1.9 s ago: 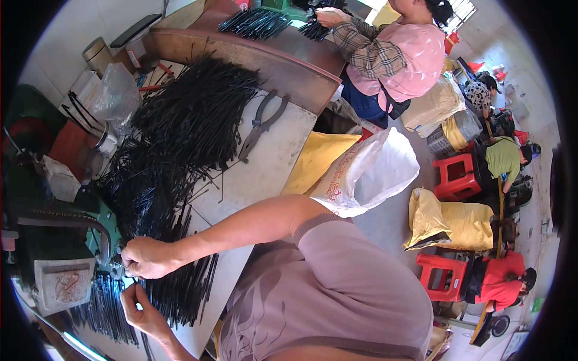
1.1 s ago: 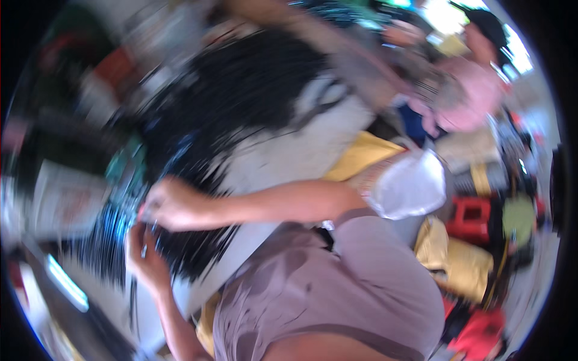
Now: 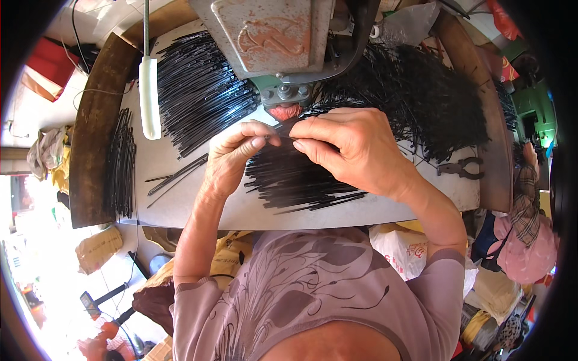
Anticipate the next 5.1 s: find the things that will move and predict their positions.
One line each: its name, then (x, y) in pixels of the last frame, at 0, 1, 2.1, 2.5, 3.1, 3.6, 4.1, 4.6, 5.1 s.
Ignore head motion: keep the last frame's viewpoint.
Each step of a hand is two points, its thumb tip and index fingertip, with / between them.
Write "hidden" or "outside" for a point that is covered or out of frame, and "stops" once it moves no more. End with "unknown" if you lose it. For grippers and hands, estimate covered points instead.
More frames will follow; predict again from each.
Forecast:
black umbrella rib strip: (275, 129) (275, 143) hidden hidden hidden hidden (281, 132) (280, 134) (283, 125)
thin black wire rod: (289, 138) (298, 140) hidden hidden hidden hidden (298, 135) (294, 135) (295, 127)
left hand: (265, 139)/(271, 138) (270, 153)/(276, 142) (295, 151)/(290, 147) (301, 154)/(292, 147) (306, 151)/(303, 142) (278, 146)/(277, 137) (281, 142)/(278, 141) (278, 140)/(272, 138) (275, 130)/(278, 137)
right hand: (306, 147)/(304, 138) (318, 145)/(326, 144) (315, 136)/(329, 140) (320, 141)/(335, 146) (317, 136)/(332, 139) (309, 155)/(317, 152) (309, 144)/(314, 143) (299, 138)/(309, 140) (295, 142)/(299, 137)

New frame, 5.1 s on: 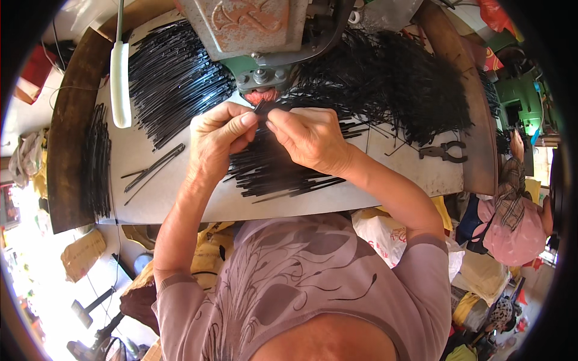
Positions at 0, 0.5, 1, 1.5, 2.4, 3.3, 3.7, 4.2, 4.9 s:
hinged black umbrella rib assembly: (155, 167) (155, 167) (155, 167) (155, 167) (154, 165) (230, 87) (251, 77) stops
black umbrella rib strip: (259, 108) (266, 109) (195, 109) (235, 168) hidden hidden hidden hidden hidden
thin black wire rod: (272, 110) (273, 102) (292, 93) (312, 114) (299, 129) (272, 93) hidden hidden hidden
left hand: (251, 114)/(254, 121) (262, 115)/(263, 115) (177, 120)/(185, 109) (240, 160)/(248, 154) (165, 163)/(158, 151) (218, 103)/(220, 92) (240, 87)/(242, 80) stops
right hand: (273, 126)/(276, 120) (281, 108)/(283, 103) (326, 94)/(327, 98) (336, 108)/(346, 105) (309, 146)/(319, 148) (281, 87)/(278, 93) (272, 78)/(269, 82) stops

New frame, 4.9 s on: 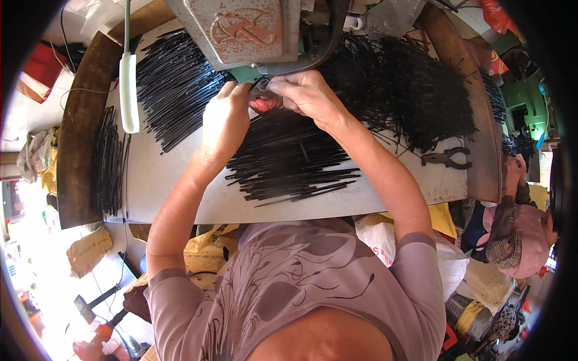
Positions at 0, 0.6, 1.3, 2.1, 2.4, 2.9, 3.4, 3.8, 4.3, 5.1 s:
hinged black umbrella rib assembly: (256, 84) (290, 111) (253, 90) (255, 86) (256, 87) (252, 89) (270, 131) (264, 137) (267, 83) (269, 83)
left hand: (247, 96)/(248, 86) (210, 120)/(209, 116) (241, 103)/(239, 95) (245, 98)/(245, 91) (245, 98)/(246, 93) (235, 102)/(235, 93) (262, 135)/(263, 147) (275, 126)/(267, 109) (239, 76)/(249, 83) (242, 77)/(253, 85)
right hand: (274, 85)/(269, 89) (279, 85)/(279, 99) (298, 74)/(292, 72) (293, 72)/(289, 67) (291, 72)/(289, 67) (304, 75)/(300, 73) (264, 111)/(261, 110) (304, 68)/(295, 67) stops

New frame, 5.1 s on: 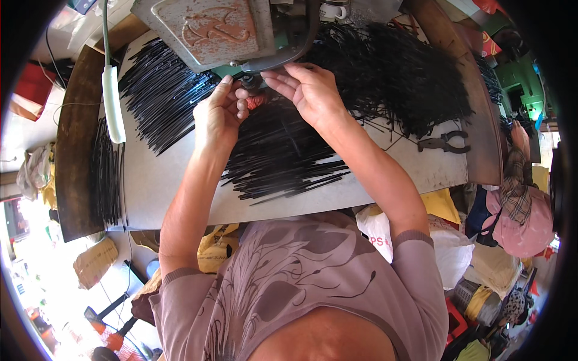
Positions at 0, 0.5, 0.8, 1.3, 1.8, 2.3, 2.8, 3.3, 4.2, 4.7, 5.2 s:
hinged black umbrella rib assembly: (248, 79) (247, 81) (246, 80) (243, 86) (249, 120) (225, 153) (229, 140) (231, 139) (236, 137) (241, 133) (242, 133)
thin black wire rod: hidden hidden hidden hidden hidden hidden (313, 129) (314, 130) (290, 143) (276, 145) (273, 144)
left hand: (227, 76)/(238, 83) (225, 76)/(236, 83) (226, 76)/(238, 82) (222, 80)/(230, 82) (220, 89)/(225, 89) (227, 102)/(231, 100) (235, 101)/(237, 87) (238, 99)/(240, 85) (243, 99)/(242, 107) (245, 91)/(244, 101) (245, 92)/(243, 104)
right hand: (289, 60)/(283, 63) (287, 59)/(280, 62) (287, 60)/(280, 62) (283, 61)/(275, 65) (395, 90)/(392, 82) (270, 101)/(271, 92) (258, 79)/(258, 87) (254, 75)/(256, 84) (255, 84)/(255, 94) (249, 81)/(249, 92) (250, 82)/(249, 94)

